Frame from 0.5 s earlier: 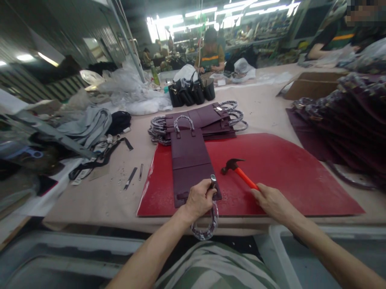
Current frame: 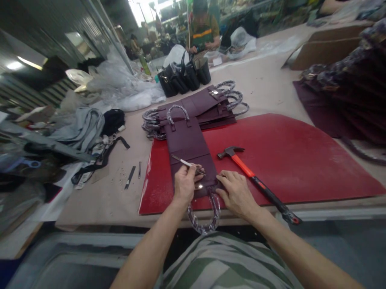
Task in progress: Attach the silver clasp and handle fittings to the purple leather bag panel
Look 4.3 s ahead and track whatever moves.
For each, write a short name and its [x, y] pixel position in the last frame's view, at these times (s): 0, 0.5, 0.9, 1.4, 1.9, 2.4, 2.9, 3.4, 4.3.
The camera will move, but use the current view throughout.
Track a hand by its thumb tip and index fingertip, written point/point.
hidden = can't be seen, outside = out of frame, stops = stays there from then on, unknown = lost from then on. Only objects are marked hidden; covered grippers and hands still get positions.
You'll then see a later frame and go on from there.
two-pronged metal punch: [188, 165] [119, 178] [120, 180] [120, 184] [121, 187] stops
flat dark metal chisel: [130, 177] [130, 177] [130, 177] [130, 177] [130, 177] [130, 177] [130, 177] [130, 177] [143, 174]
left hand: [196, 166]/[197, 167] [128, 182]/[128, 188] [130, 177]/[129, 180] [141, 164]/[140, 166] [183, 195]/[186, 194] [174, 197]/[184, 196] [141, 175]/[144, 173] [120, 183]/[121, 174] [145, 175]/[144, 173]
right hand: [218, 188]/[215, 179] [218, 186]/[216, 177] [216, 185]/[213, 177] [218, 185]/[215, 176] [213, 184]/[204, 183] [218, 186]/[211, 190] [205, 185]/[205, 187] [208, 184]/[206, 185] [206, 183]/[208, 186]

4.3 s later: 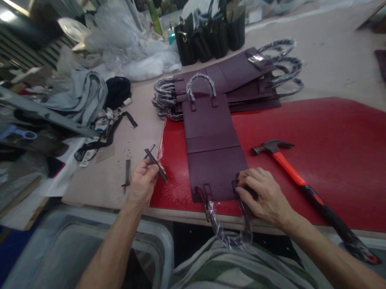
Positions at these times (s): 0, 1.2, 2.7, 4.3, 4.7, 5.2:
claw hammer with orange and black handle: [303, 185] [303, 185] [303, 185] hidden [286, 179] [258, 172]
flat dark metal chisel: [156, 164] [203, 183] [210, 181] [218, 181] [216, 183] [216, 198]
left hand: [159, 166]/[156, 161] [208, 186]/[210, 181] [215, 185]/[219, 183] [218, 190]/[223, 186] [218, 191]/[221, 187] [217, 195]/[223, 193]

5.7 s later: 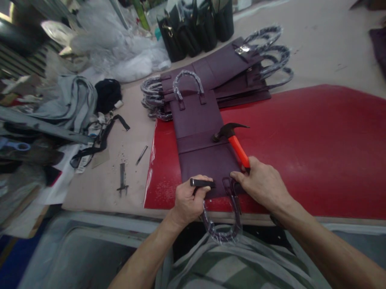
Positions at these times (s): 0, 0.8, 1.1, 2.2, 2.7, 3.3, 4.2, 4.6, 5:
claw hammer with orange and black handle: [249, 168] [248, 166] [247, 168] outside [312, 237] [238, 165] stops
flat dark metal chisel: [202, 183] [205, 184] [206, 181] [214, 182] [213, 184] [178, 165] [134, 175] stops
thin metal hole punch: [142, 155] [142, 155] [142, 155] [142, 155] [142, 155] [142, 155] [145, 148] [148, 152] [201, 178]
left hand: [206, 185]/[211, 183] [208, 185]/[214, 182] [209, 185]/[214, 181] [215, 187]/[218, 182] [214, 187]/[217, 184] [185, 166]/[185, 163] [146, 154]/[145, 153] [151, 150]/[149, 150] [202, 176]/[205, 177]
right hand: [234, 171]/[245, 169] [233, 172]/[244, 169] [233, 171]/[244, 168] [338, 257]/[336, 264] [305, 241]/[319, 252] [227, 171]/[235, 170] stops

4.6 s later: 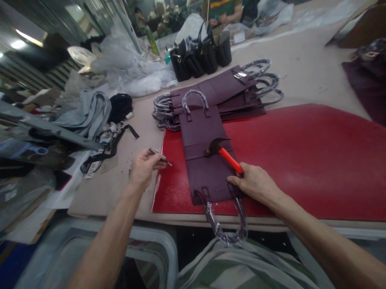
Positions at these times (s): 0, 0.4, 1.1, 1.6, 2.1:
claw hammer with orange and black handle: [242, 171] [241, 171] [241, 172] [305, 194] [277, 212]
thin metal hole punch: [160, 157] [209, 182] [213, 184] [217, 184] [218, 184]
left hand: [163, 155]/[161, 156] [209, 179]/[212, 181] [215, 184]/[219, 185] [218, 187]/[222, 189] [218, 187]/[222, 188]
right hand: [230, 177]/[239, 177] [231, 177]/[239, 176] [230, 175]/[237, 176] [280, 198]/[291, 210] [282, 215]/[292, 221]

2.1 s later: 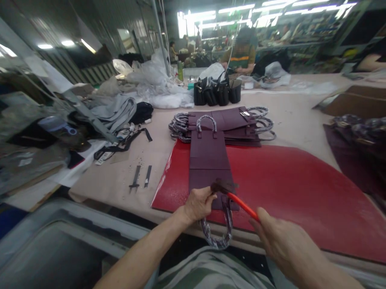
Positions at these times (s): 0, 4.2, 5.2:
claw hammer with orange and black handle: [257, 218] [275, 205] [275, 205]
purple leather bag panel with handles: [220, 119] [220, 119] [208, 131]
thin metal hole punch: [213, 193] [152, 157] [152, 157]
left hand: [214, 195]/[216, 197] [166, 161]/[170, 159] [190, 153]/[191, 144]

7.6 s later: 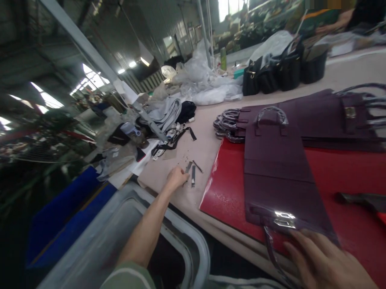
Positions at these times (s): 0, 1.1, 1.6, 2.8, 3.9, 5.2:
two-pronged metal punch: [187, 169] [224, 184] [238, 203] [244, 214] [251, 208] [252, 209]
left hand: [186, 175]/[184, 175] [232, 193]/[230, 188] [248, 211]/[250, 205] [248, 216]/[254, 210] [254, 213]/[260, 208] [255, 214]/[262, 209]
right hand: [292, 247]/[286, 235] [286, 232]/[281, 213] [285, 231]/[282, 213] [289, 231]/[284, 214] stops

